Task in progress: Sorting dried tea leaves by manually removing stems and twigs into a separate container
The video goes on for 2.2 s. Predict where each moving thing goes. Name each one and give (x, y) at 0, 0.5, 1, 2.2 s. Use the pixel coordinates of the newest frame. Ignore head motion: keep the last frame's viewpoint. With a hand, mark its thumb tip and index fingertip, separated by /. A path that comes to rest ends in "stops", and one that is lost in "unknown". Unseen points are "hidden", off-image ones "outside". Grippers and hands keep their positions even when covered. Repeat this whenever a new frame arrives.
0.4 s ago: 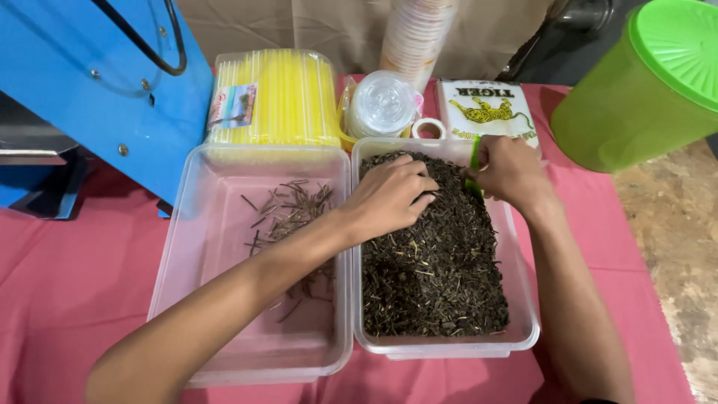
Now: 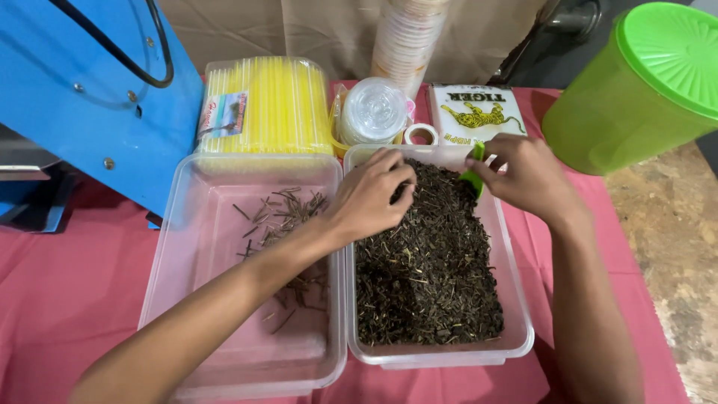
green plastic scoop: (473, 174) (470, 167) (461, 171) (474, 197)
left hand: (408, 188)/(409, 189) (399, 195)/(405, 193) (403, 205)/(410, 202) (402, 199)/(406, 197)
right hand: (472, 170)/(479, 166) (473, 162)/(484, 167) (453, 186)/(468, 197) (478, 183)/(483, 184)

